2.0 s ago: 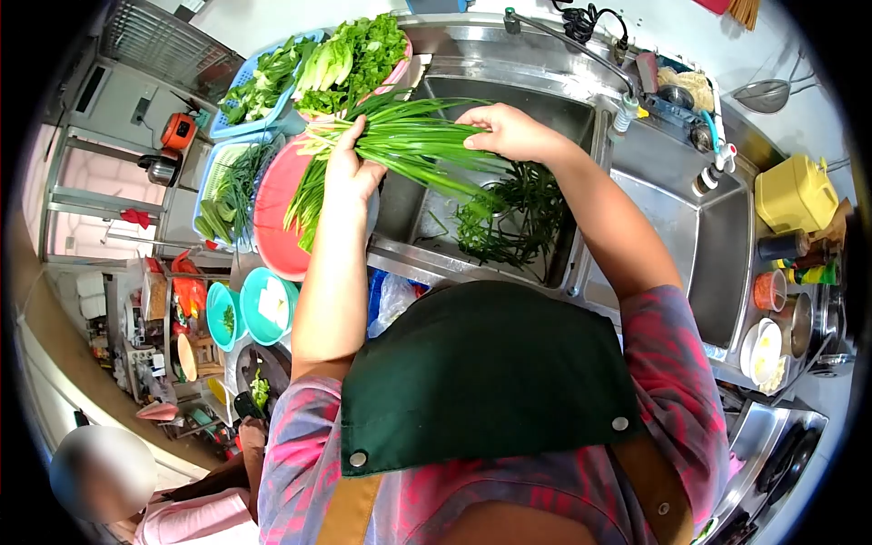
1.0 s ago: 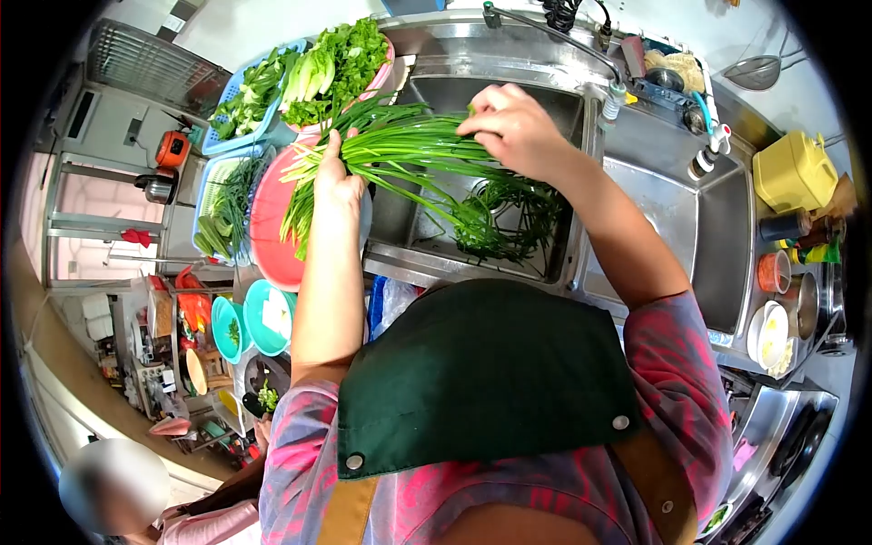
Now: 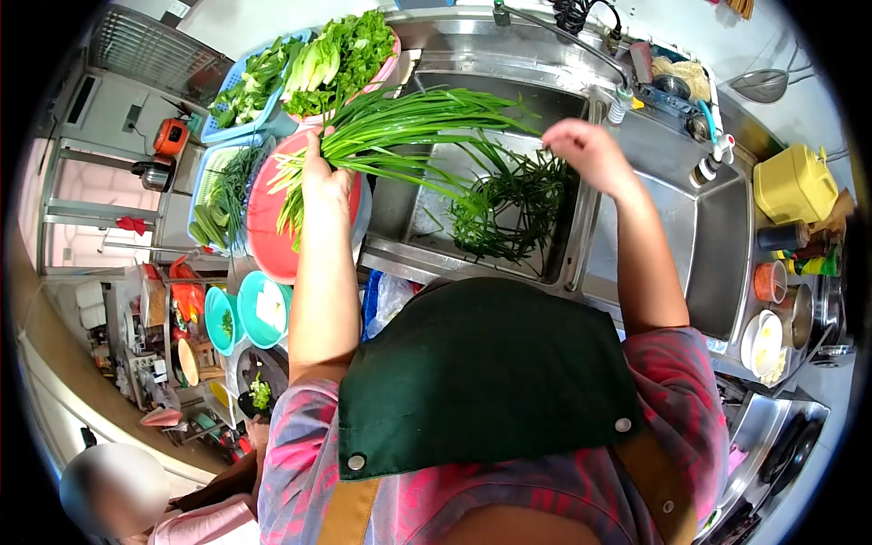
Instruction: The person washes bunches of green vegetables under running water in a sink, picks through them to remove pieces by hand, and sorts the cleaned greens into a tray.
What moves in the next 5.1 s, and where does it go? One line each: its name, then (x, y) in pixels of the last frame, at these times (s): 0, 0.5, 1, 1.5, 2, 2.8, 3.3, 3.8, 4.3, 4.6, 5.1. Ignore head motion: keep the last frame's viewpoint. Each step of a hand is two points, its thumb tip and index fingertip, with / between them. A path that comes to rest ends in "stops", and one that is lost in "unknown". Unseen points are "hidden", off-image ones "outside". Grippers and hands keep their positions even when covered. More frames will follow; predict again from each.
left hand: (309, 133)/(331, 128) (315, 126)/(335, 115) (312, 129)/(335, 118) (318, 122)/(343, 112) (289, 134)/(304, 118) (326, 134)/(341, 109) (330, 129)/(346, 108) (323, 129)/(336, 117) (293, 152)/(318, 139) (291, 153)/(323, 140) (307, 140)/(331, 128)
right hand: (551, 149)/(546, 141) (493, 128)/(488, 120) (481, 91)/(477, 87) (430, 164)/(436, 158) (512, 190)/(514, 187) (496, 120)/(493, 120) (476, 146)/(469, 147) (468, 90)/(460, 86) (545, 152)/(544, 136) (538, 131)/(541, 130) (482, 94)/(475, 67)

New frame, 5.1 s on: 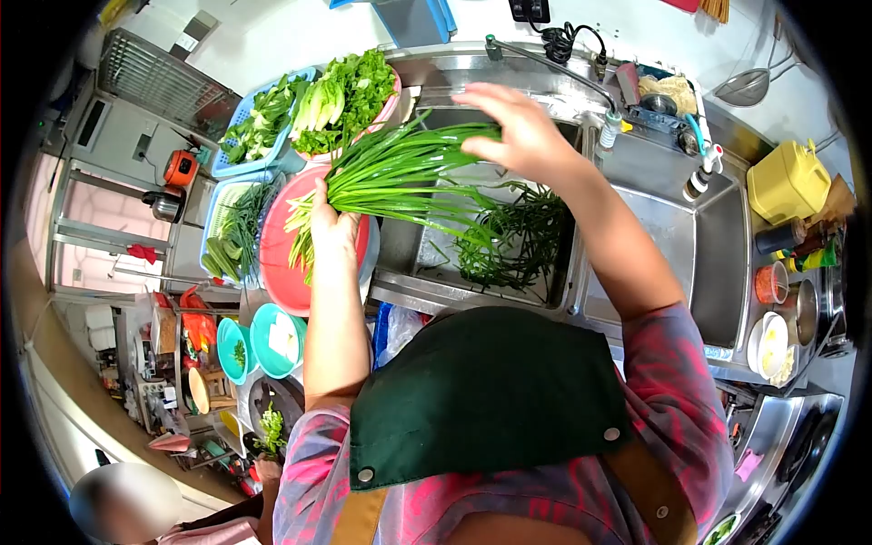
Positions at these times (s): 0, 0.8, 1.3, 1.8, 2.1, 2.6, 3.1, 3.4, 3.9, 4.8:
bunch of green onions: (390, 172) (403, 175) (412, 162) (408, 170) (392, 167) (400, 167) (397, 169) (391, 161) (390, 163) (374, 159)
left hand: (317, 179)/(339, 168) (331, 172)/(349, 164) (335, 164)/(352, 156) (333, 170)/(350, 162) (325, 183)/(343, 172) (326, 177)/(344, 165) (329, 176)/(345, 167) (325, 176)/(344, 165) (323, 181)/(341, 170) (301, 186)/(321, 172)
right hand: (476, 134)/(469, 109) (505, 95)/(497, 62) (483, 140)/(487, 126) (469, 132)/(470, 129) (541, 136)/(538, 130) (501, 185)/(500, 173) (474, 193)/(468, 186) (525, 135)/(519, 133) (512, 202)/(503, 187) (521, 191)/(525, 178)

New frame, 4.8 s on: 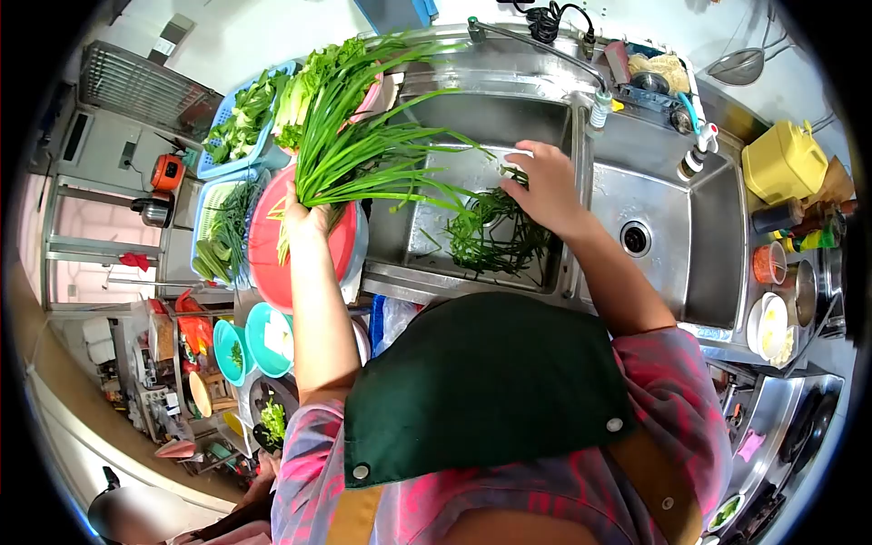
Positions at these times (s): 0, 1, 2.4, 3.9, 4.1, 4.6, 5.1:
bunch of green onions: (357, 150) (370, 160) (395, 171) (402, 180) (399, 183) (375, 170) (379, 172)
left hand: (284, 183)/(304, 166) (302, 176)/(325, 161) (329, 163)/(344, 154) (338, 154)/(348, 146) (335, 156)/(347, 148) (304, 168)/(324, 156) (310, 168)/(324, 158)
right hand: (509, 176)/(513, 162) (527, 203)/(535, 203) (529, 134)/(534, 121) (450, 174)/(460, 175) (455, 155)/(459, 158) (546, 169)/(547, 161) (513, 155)/(522, 161)

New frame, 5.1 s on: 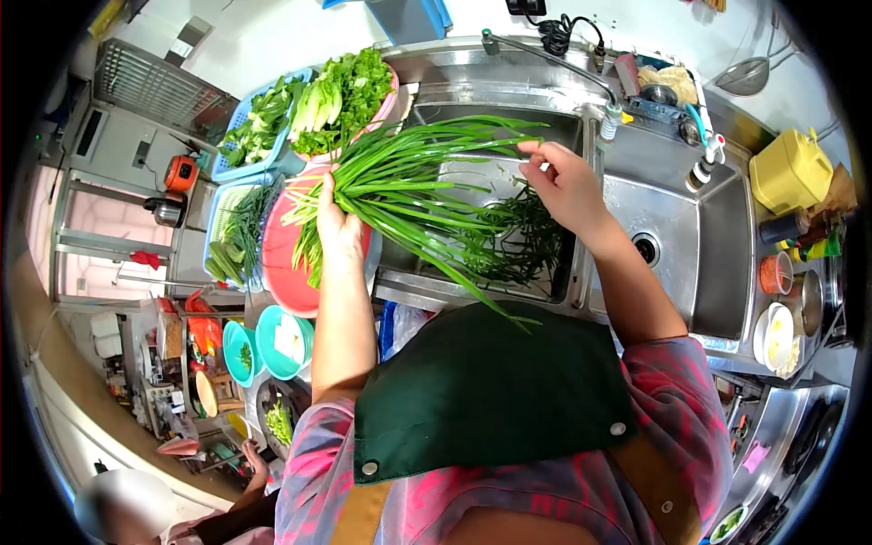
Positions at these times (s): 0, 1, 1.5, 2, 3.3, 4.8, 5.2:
bunch of green onions: (395, 180) (408, 198) (382, 179) (389, 174) (364, 170) (370, 180) (390, 194)
left hand: (328, 175)/(341, 165) (341, 173)/(351, 163) (307, 186)/(327, 170) (318, 181)/(338, 170) (316, 182)/(329, 169) (305, 216)/(315, 205) (363, 193)/(375, 187)
right hand: (526, 166)/(535, 173) (454, 221)/(457, 226) (523, 213)/(530, 215) (500, 169)/(492, 159) (468, 208)/(467, 207) (519, 180)/(529, 187) (522, 230)/(533, 229)

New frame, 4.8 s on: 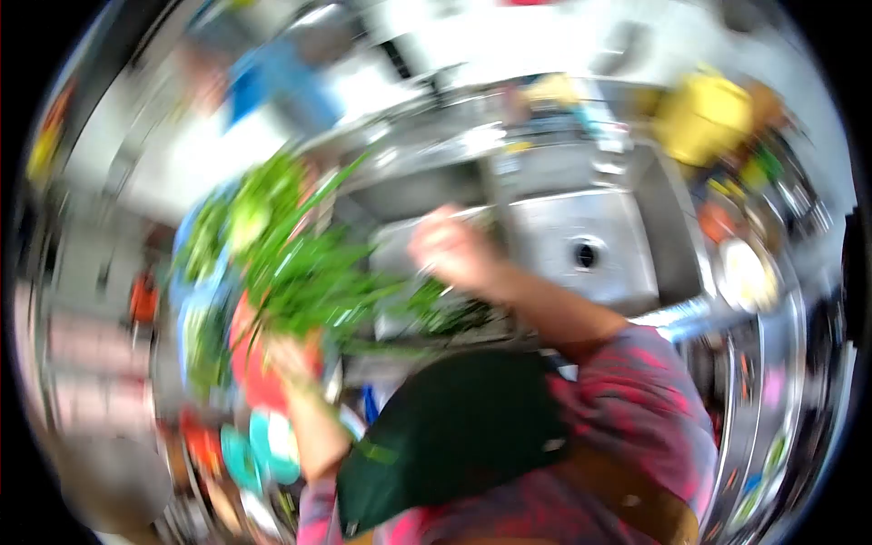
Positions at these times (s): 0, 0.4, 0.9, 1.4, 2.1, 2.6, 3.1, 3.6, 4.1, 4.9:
bunch of green onions: (307, 279) (325, 289) (323, 282) (315, 313) (302, 326) (298, 334) (304, 326) (303, 320) (298, 323) (341, 313)
left hand: (260, 325)/(266, 313) (302, 295)/(311, 286) (258, 281)/(266, 271) (235, 319)/(253, 307) (224, 333)/(231, 312) (222, 336)/(229, 315) (227, 324)/(232, 310) (227, 316)/(233, 305) (223, 328)/(229, 318) (301, 287)/(306, 279)
right hand: (421, 250)/(432, 253) (451, 286)/(463, 280) (479, 264)/(478, 255) (441, 269)/(438, 262) (421, 296)/(419, 290) (362, 355)/(363, 346) (349, 315)/(351, 314) (358, 341)/(362, 341) (373, 315)/(375, 316) (319, 294)/(314, 284)

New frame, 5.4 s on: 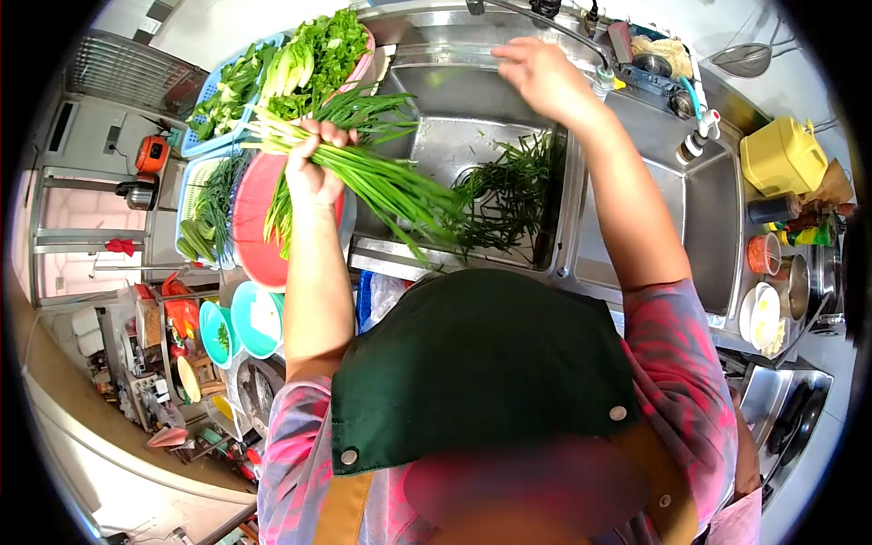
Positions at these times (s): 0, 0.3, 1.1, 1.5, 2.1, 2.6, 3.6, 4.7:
bunch of green onions: (375, 174) (393, 148) (458, 185) (477, 192) (493, 206) (458, 157) (324, 168) (291, 180)
metal swivel faucet spout: (552, 26) (552, 26) (532, 20) (468, 51) (474, 50) (474, 50) (473, 39) (422, 36)
left hand: (314, 138)/(316, 134) (327, 104)/(338, 107) (466, 157)/(460, 150) (481, 161)/(483, 162) (499, 196)/(494, 181) (438, 112)/(435, 112) (252, 192)/(270, 182) (275, 176)/(272, 169)
right hand: (505, 64)/(499, 42) (445, 115)/(447, 96) (570, 53)/(582, 47) (479, 90)/(478, 79) (446, 174)/(450, 169) (491, 198)/(493, 192) (497, 108)/(511, 105) (299, 141)/(299, 139)

